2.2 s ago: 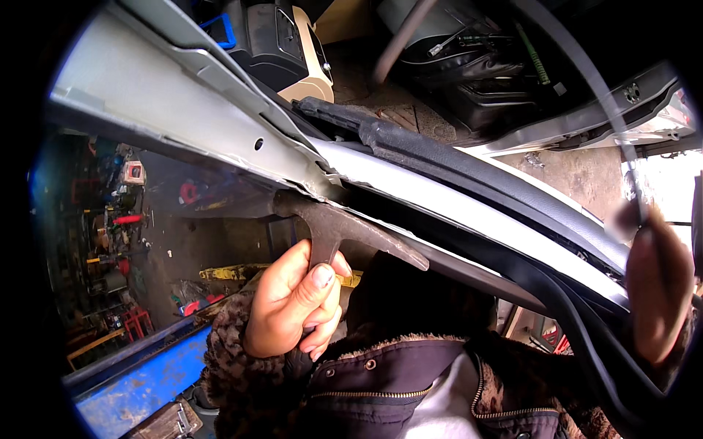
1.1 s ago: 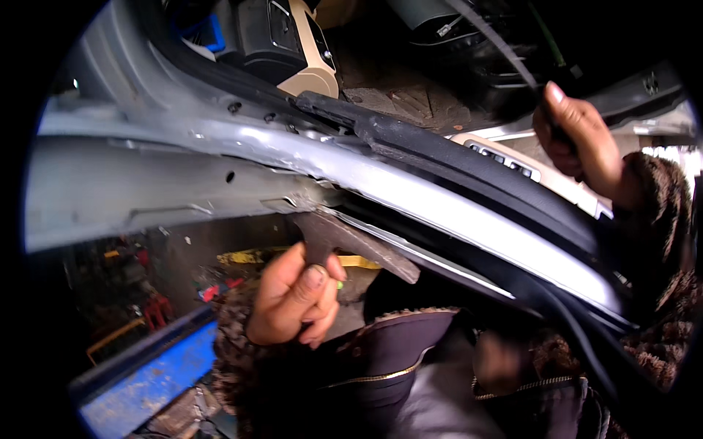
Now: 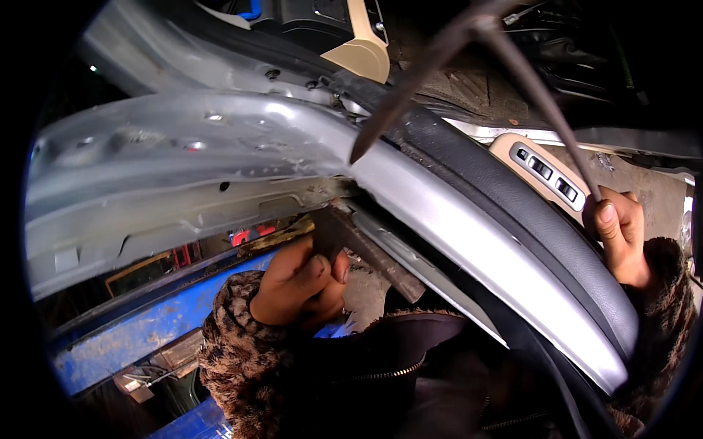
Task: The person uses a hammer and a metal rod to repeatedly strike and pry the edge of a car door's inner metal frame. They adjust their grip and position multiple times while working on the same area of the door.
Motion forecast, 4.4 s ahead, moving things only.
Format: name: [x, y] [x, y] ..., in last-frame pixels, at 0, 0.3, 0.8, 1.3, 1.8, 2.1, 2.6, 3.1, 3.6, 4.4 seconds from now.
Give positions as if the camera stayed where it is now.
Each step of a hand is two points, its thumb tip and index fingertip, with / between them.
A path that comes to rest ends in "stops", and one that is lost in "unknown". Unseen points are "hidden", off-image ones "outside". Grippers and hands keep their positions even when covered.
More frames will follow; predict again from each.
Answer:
chisel-end hammer with black and yellow grip: [325, 261] [327, 259] [331, 265] [330, 261] [348, 267] [299, 261] [267, 272] [283, 267] [286, 275] [287, 274]
T-shaped metal rod: [544, 104] [497, 127] [517, 117] hidden hidden hidden outside hidden [651, 253] [605, 250]
left hand: [324, 248]/[347, 264] [327, 248]/[348, 266] [330, 262]/[350, 280] [348, 219]/[359, 250] [377, 223]/[386, 248] [320, 231]/[330, 238] [273, 239]/[279, 229] [293, 228]/[300, 216] [310, 241]/[316, 227] [309, 235]/[314, 223]

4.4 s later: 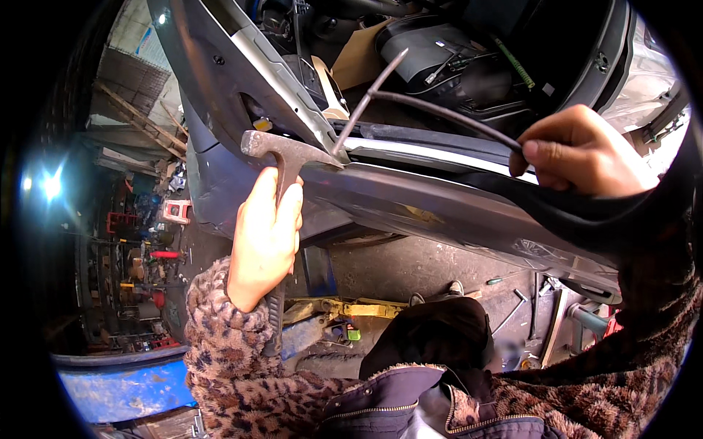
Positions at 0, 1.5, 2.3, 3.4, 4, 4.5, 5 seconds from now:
chisel-end hammer with black and yellow grip: [281, 230] [332, 235] [331, 234] [369, 243] [388, 239] [388, 245] [366, 266]
T-shaped metal rod: [456, 116] [448, 96] [443, 119] [491, 19] [497, 25] [515, 21] [511, 21]
left hand: [300, 188]/[302, 190] [341, 197]/[356, 221] [342, 197]/[356, 218] [377, 166]/[387, 168] [400, 176]/[401, 196] [396, 186]/[405, 201] [355, 273]/[398, 237]
right hand: [525, 148]/[522, 172] [519, 140]/[535, 150] [517, 159]/[530, 162] [542, 65]/[548, 79] [547, 74]/[556, 92] [560, 69]/[567, 80] [558, 67]/[564, 79]

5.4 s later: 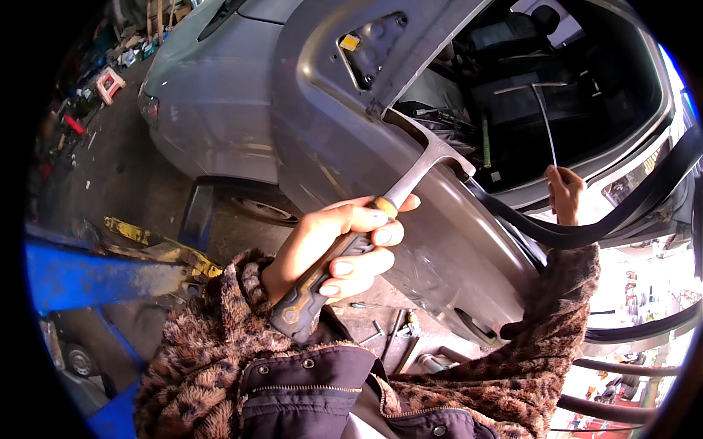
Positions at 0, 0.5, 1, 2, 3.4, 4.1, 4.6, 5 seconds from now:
chisel-end hammer with black and yellow grip: [378, 211] [451, 204] [488, 196] [523, 233] [491, 102] [466, 102] [445, 103] [458, 112]
T-shaped metal rod: [547, 125] [557, 124] [619, 179] [631, 368] [558, 381] [523, 322] [486, 254] [473, 256]
left hand: [375, 213]/[419, 202] [438, 184]/[468, 214] [491, 198]/[501, 218] [541, 220]/[533, 256] [509, 100]/[498, 105] [479, 105]/[474, 111] [446, 110]/[446, 108] [475, 120]/[466, 117]
right hand: [551, 165]/[547, 174] [559, 162]/[555, 172] [602, 223]/[592, 222] [529, 434]/[575, 375] [578, 331]/[577, 286] [467, 283]/[456, 270] [431, 268]/[425, 260] [423, 266]/[416, 258]

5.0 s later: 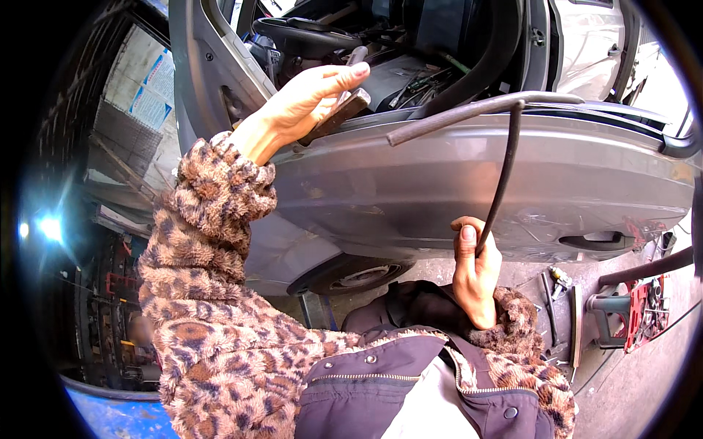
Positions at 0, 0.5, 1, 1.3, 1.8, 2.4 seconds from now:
chisel-end hammer with black and yellow grip: [347, 83] [335, 86] [330, 104] [324, 89] [311, 85] [310, 98]
T-shaped metal rod: [505, 176] [503, 178] [504, 181] [508, 178] [471, 184] [433, 152]
left hand: [357, 74]/[365, 78] [361, 118]/[356, 65] [346, 83]/[340, 108] [341, 80]/[331, 99] [333, 96]/[309, 101] [319, 96]/[299, 99]
right hand: [464, 228]/[456, 226] [463, 229]/[454, 229] [458, 232]/[451, 230] [462, 229]/[455, 227] [450, 237]/[445, 232] [426, 226]/[422, 218]

